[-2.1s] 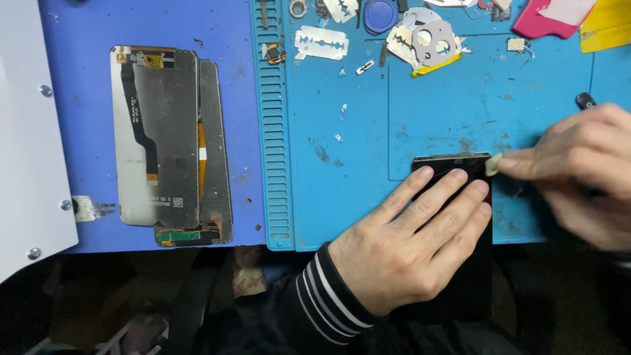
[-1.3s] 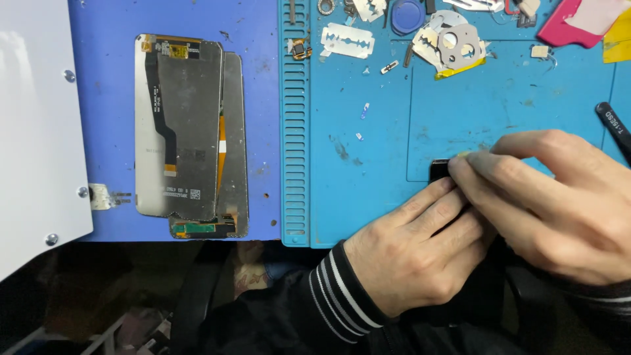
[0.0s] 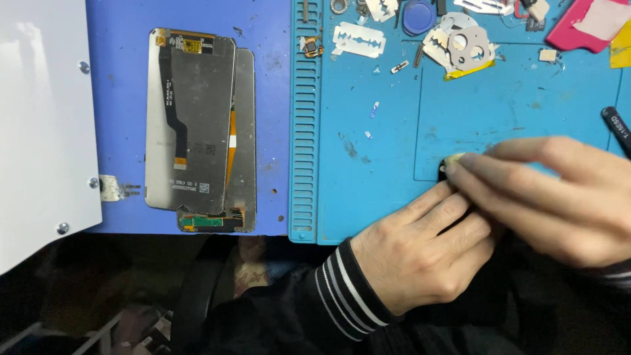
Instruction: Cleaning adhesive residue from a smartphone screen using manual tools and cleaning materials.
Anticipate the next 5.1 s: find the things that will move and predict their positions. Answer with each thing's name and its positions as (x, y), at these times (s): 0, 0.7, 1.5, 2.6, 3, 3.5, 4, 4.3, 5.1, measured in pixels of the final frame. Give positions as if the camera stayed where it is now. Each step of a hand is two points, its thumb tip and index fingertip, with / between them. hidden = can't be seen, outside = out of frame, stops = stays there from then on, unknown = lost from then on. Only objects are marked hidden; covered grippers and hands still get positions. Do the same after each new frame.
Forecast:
black smartphone screen panel: (473, 243) (479, 243) (478, 245) (489, 243) (486, 242) (499, 256) (418, 202) (410, 192) (463, 195)
small yellowish cleaning wad: (453, 161) (463, 166) (445, 170) (458, 158) (459, 145) (567, 129) (559, 137) (561, 139) (549, 156)
left hand: (488, 233)/(483, 239) (492, 239)/(513, 215) (495, 236)/(505, 223) (506, 267)/(514, 252) (497, 274)/(516, 244) (503, 340)/(536, 330) (319, 205)/(350, 162) (434, 243)/(413, 148) (486, 221)/(503, 166)
right hand: (497, 221)/(456, 166) (504, 190)/(468, 166) (500, 202)/(454, 173) (501, 197)/(463, 161) (498, 133)/(471, 134) (580, 126)/(589, 109) (576, 136)/(578, 121) (578, 140)/(580, 125) (566, 161)/(579, 135)

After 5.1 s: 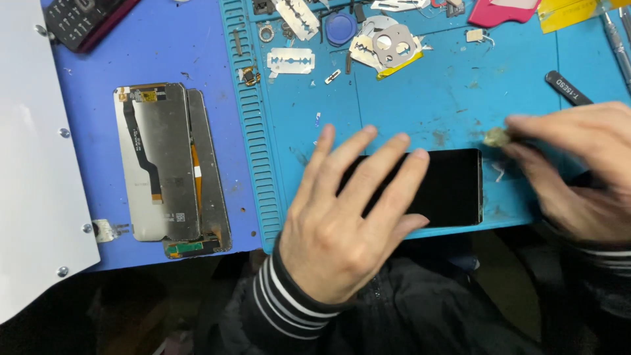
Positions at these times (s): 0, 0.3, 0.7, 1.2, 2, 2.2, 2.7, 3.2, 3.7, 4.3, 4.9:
small yellowish cleaning wad: (496, 138) (467, 158) (466, 159) (466, 156) (459, 149) (465, 142) (463, 144) (460, 147) (497, 137) (443, 156) (452, 143)
left hand: (433, 211)/(427, 159) (478, 227)/(481, 209) (475, 227)/(479, 211) (466, 225)/(473, 208) (469, 223)/(473, 209) (466, 223)/(472, 209) (457, 228)/(464, 216) (466, 227)/(470, 211) (466, 222)/(471, 210) (457, 227)/(470, 214) (464, 228)/(471, 212)
right hand: (514, 141)/(518, 114) (518, 178)/(470, 155) (521, 171)/(470, 159) (499, 146)/(469, 148) (474, 157)/(459, 141) (470, 147)/(470, 134) (467, 193)/(441, 154) (491, 147)/(459, 142) (509, 137)/(501, 135) (473, 195)/(442, 161) (476, 137)/(452, 144)

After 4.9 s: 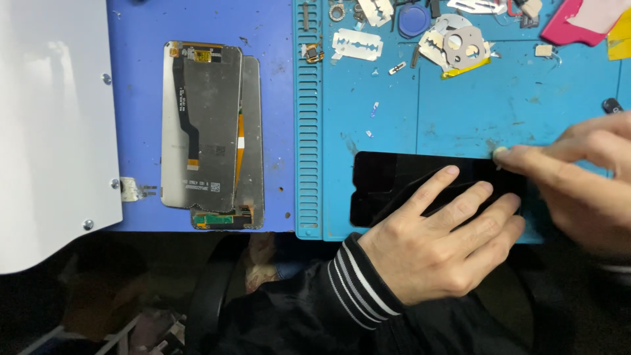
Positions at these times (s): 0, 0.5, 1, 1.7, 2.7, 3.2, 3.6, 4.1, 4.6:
black smartphone screen panel: (439, 194) (438, 195) (449, 207) (556, 230) outside outside outside (628, 230) (630, 225)
small yellowish cleaning wad: (499, 155) (529, 146) (498, 181) outside hidden hidden hidden hidden hidden
left hand: (511, 239)/(518, 223) (422, 238)/(377, 128) (408, 214)/(418, 147) (629, 211)/outside outside outside outside outside outside
right hand: (524, 152)/(500, 155) (543, 151)/(540, 139) (511, 187)/(515, 168) outside unknown

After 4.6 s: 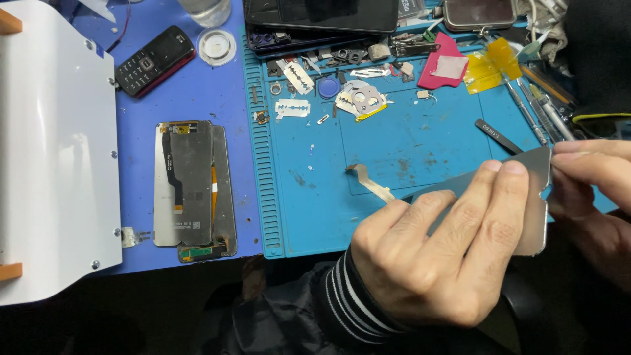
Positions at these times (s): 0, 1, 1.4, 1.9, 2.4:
black smartphone screen panel: (471, 211) (373, 195) (344, 193) (335, 208) (310, 214)
left hand: (510, 190)/(514, 166) (403, 212)/(362, 112) (381, 209)/(372, 150) (374, 204)/(363, 156) (344, 197)/(344, 169)
right hand: (558, 178)/(563, 159) (456, 179)/(451, 167) (448, 186)/(455, 177) (536, 162)/(522, 153) (563, 269)/(555, 277)

